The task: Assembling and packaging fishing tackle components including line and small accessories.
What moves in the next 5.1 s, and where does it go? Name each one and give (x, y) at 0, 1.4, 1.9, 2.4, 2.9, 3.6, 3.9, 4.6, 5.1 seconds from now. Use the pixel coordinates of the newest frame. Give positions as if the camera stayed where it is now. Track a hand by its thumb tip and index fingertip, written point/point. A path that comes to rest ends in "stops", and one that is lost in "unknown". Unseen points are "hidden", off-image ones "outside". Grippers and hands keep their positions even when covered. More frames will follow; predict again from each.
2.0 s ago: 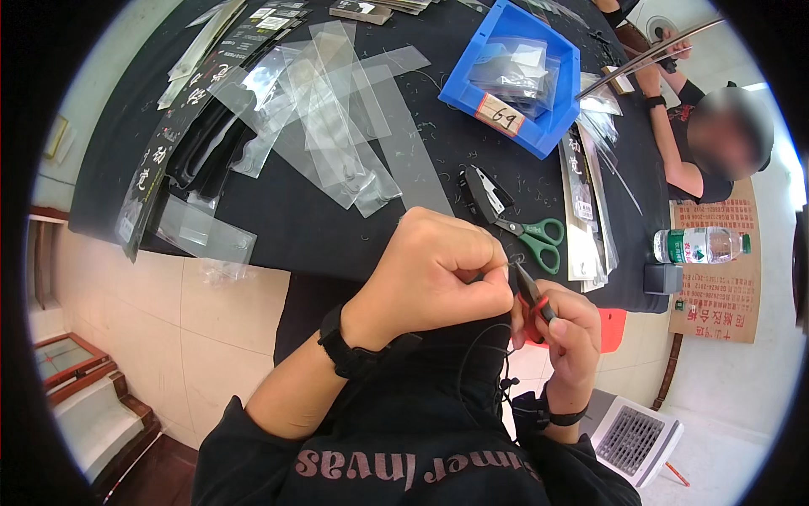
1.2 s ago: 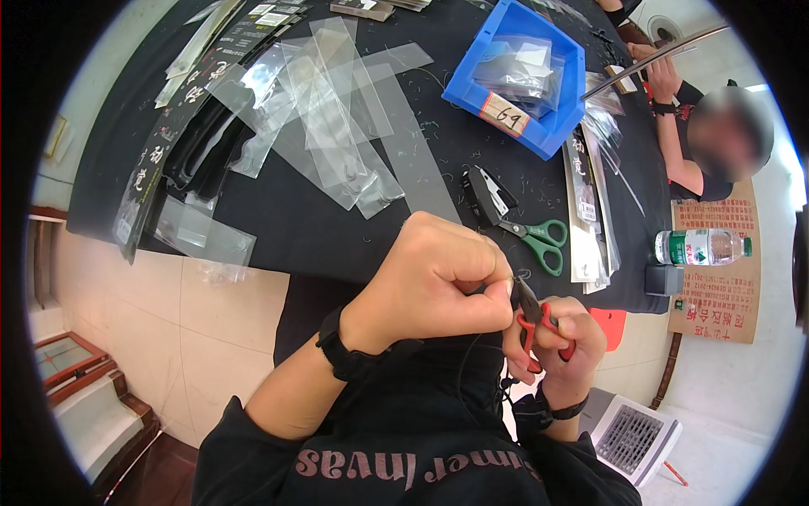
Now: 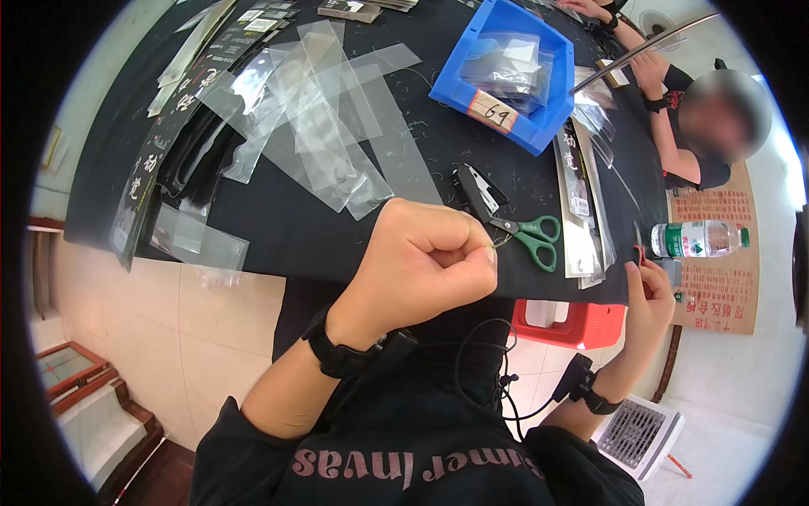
red-handled pliers: (640, 250) (623, 256) stops
green-handled scissors: (525, 233) (580, 280) (539, 306) (529, 298) (530, 296) (585, 286) (569, 280) (520, 271) (539, 276)
fishing line with hooks: (503, 240) (499, 243) (509, 254) (512, 260) (512, 260) (503, 248) (489, 219) (495, 232) (499, 237)
left hand: (473, 257)/(473, 271) (470, 258)/(476, 273) (479, 269)/(480, 277) (483, 277)/(483, 280) (485, 277)/(482, 277) (480, 263)/(478, 271) (464, 230)/(470, 256) (472, 244)/(471, 261) (473, 249)/(473, 263)
right hand: (630, 265)/(634, 267) (563, 303)/(569, 283) (539, 341)/(562, 315) (534, 333)/(558, 310) (535, 331)/(561, 306) (556, 310)/(583, 298) (546, 311)/(571, 297) (520, 311)/(545, 290) (530, 309)/(556, 291)

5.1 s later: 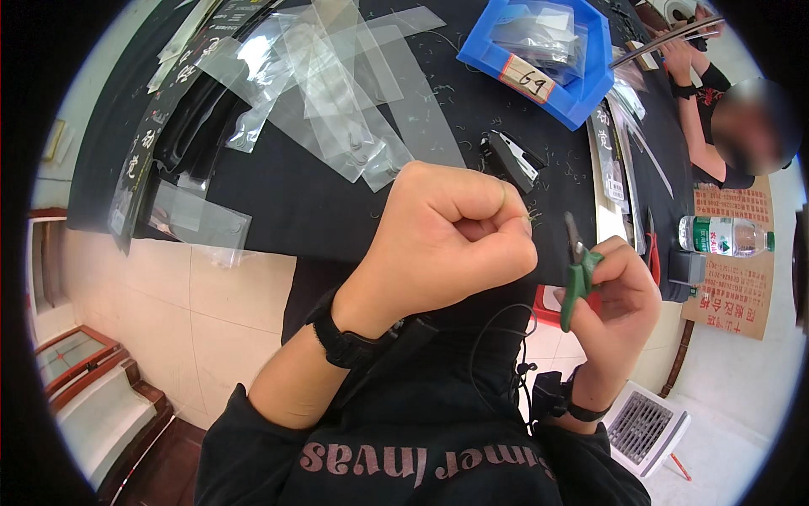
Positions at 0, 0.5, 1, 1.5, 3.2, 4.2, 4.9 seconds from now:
green-handled scissors: (579, 266) (567, 270) (566, 270) (565, 271) (553, 209) stops

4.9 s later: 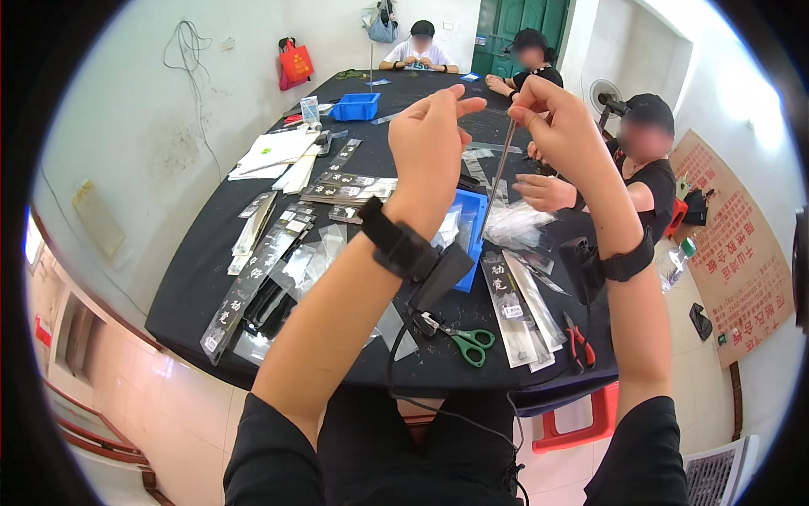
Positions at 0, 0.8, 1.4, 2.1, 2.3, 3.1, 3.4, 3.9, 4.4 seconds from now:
fishing line with hooks: (506, 116) (507, 139) (472, 177) (482, 199) (495, 188) hidden hidden hidden hidden
clear plastic sleeve: hidden hidden hidden hidden hidden hidden (491, 172) (579, 232) (519, 224)
left hand: (451, 97)/(470, 95) (453, 256)/(476, 243) (435, 249)/(454, 220) (451, 264)/(473, 262) (451, 264)/(472, 266) (470, 279)/(477, 279) (474, 279)/(481, 280) (483, 265)/(488, 241) (487, 274)/(489, 270)
right hand: (517, 113)/(525, 112) (525, 127)/(530, 118) (484, 156)/(482, 162) (505, 168)/(498, 179) (536, 151)/(529, 160) (492, 181)/(487, 177) (497, 168)/(498, 167) (577, 198)/(581, 212) (539, 228)/(503, 251)

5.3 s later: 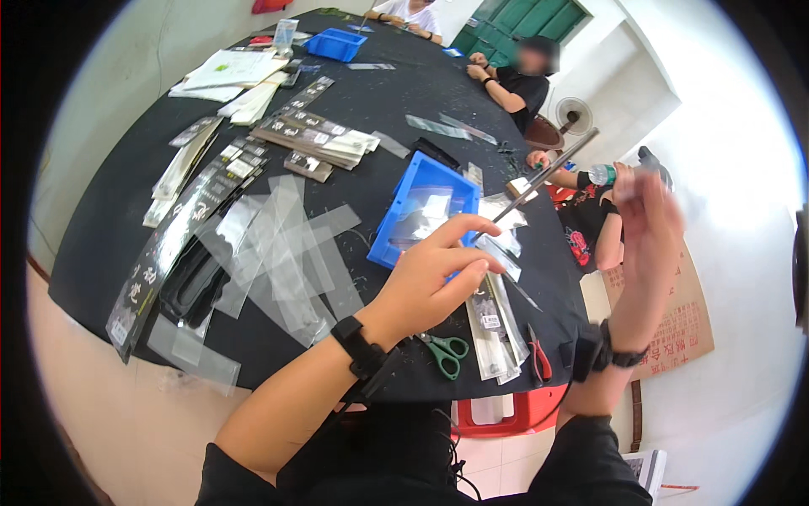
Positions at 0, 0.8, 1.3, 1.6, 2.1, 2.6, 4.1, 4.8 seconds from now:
clear plastic sleeve: (626, 187) (607, 138) (565, 167) (549, 178) (552, 175) (620, 107) hidden hidden
left hand: (477, 267)/(497, 272) (478, 267)/(495, 280) (471, 271)/(492, 282) (461, 268)/(480, 279) (464, 267)/(477, 283) (520, 393)/(499, 420) (277, 425)/(300, 423) (283, 410)/(316, 404)
right hand: (643, 177)/(629, 171) (624, 122)/(602, 127) (519, 206)/(512, 208) (508, 221)/(502, 208) (601, 123)/(590, 124) (694, 15)/outside (238, 263)/(231, 246) (289, 244)/(261, 225)

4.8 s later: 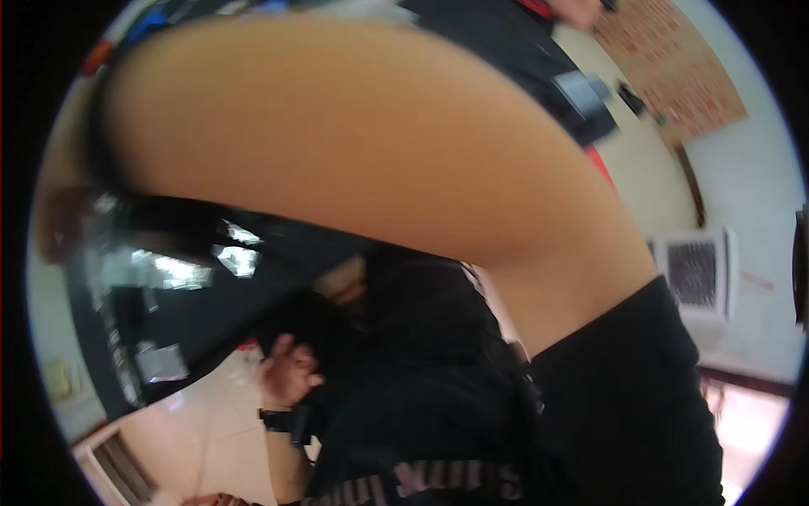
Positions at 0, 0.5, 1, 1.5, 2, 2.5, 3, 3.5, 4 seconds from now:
thin fishing line strand: hidden hidden hidden hidden (521, 52) (405, 130) (269, 258) (280, 261) (280, 277)
left hand: (268, 359)/(290, 331) (272, 366)/(296, 337) (268, 367)/(289, 338) (267, 363)/(288, 334) (266, 356)/(289, 327) (315, 361)/(333, 336) (270, 291)/(287, 259) (273, 288)/(279, 264) (263, 290)/(267, 264)
right hand: (110, 263)/(95, 272) (461, 253)/(445, 264) (530, 124)/(520, 121) (511, 56)/(531, 57) (518, 52)/(531, 58) (408, 106)/(417, 94) (275, 265)/(281, 254) (283, 257)/(284, 245) (280, 271)/(283, 261)

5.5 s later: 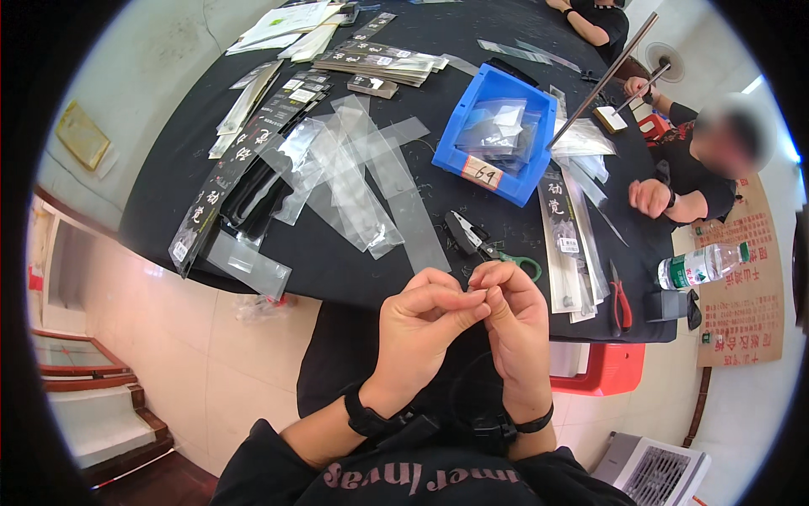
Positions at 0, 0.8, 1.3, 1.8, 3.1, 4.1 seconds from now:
thin fishing line strand: (487, 295) (489, 328) (467, 321) (494, 358) (474, 327) (500, 355)
left hand: (483, 312)/(480, 295) (476, 302)/(470, 264) (433, 288)/(430, 257) (475, 365)/(485, 341) (461, 324)/(454, 322) (364, 426)/(378, 411)
right hand: (487, 287)/(483, 288) (490, 344)/(493, 344) (504, 351)/(492, 358) (488, 353)/(478, 360) (469, 340)/(476, 320) (542, 336)/(553, 326)

